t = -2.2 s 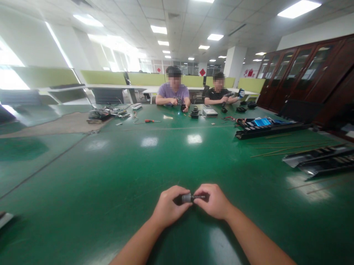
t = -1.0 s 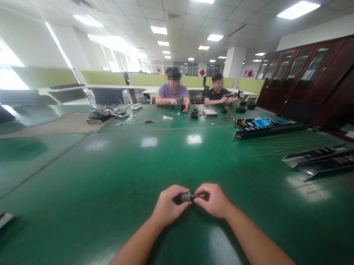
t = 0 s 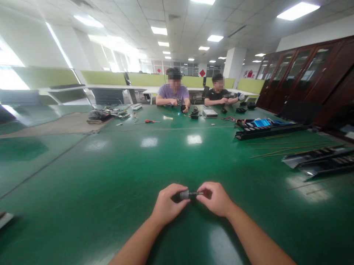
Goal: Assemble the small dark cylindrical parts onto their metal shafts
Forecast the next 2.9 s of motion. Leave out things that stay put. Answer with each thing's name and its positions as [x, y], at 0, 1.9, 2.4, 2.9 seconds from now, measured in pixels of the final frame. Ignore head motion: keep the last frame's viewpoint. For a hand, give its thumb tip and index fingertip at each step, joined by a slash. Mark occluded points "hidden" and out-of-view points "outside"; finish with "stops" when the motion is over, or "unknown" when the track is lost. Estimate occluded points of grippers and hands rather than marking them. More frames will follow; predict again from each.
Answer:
dark cylindrical part with metal shaft: [186, 194] [156, 180] hidden hidden
left hand: [188, 198]/[188, 191] [162, 183]/[159, 177] unknown
right hand: [199, 197]/[198, 197] [216, 169]/[220, 182] [212, 170]/[218, 182] [199, 182]/[205, 199]

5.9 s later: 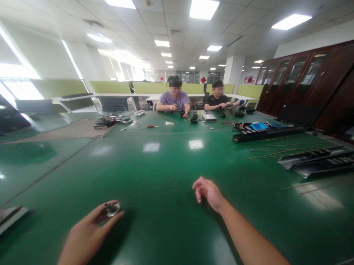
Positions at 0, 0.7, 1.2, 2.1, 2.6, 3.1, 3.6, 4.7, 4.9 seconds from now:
right hand: [200, 177]/[193, 189] [192, 200]/[188, 192] [192, 200]/[188, 193] [190, 189]/[192, 201] [189, 195]/[188, 197] [189, 196]/[188, 197] [190, 196]/[189, 197] stops

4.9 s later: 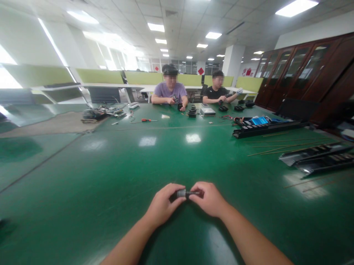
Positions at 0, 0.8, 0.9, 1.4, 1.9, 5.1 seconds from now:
left hand: [183, 199]/[184, 190] [182, 197]/[184, 188] [182, 197]/[184, 188] [182, 195]/[183, 187] [182, 195]/[183, 187] [153, 219]/[149, 199]
right hand: [191, 196]/[192, 196] [193, 195]/[193, 195] [194, 194]/[194, 195] [195, 194]/[195, 194] [196, 193]/[196, 193] [193, 215]/[192, 207]

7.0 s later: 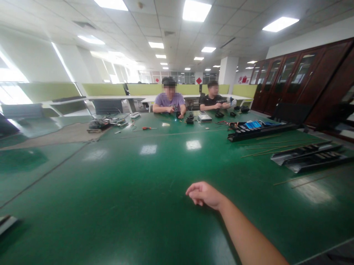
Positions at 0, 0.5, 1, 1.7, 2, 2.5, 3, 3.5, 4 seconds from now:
dark cylindrical part with metal shaft: hidden hidden [111, 199] [179, 191] [182, 194] stops
right hand: [188, 196]/[187, 196] [188, 196]/[187, 196] [188, 196]/[187, 195] [189, 199]/[186, 184] [190, 200]/[185, 190] [189, 201]/[184, 194] [187, 198]/[184, 196] stops

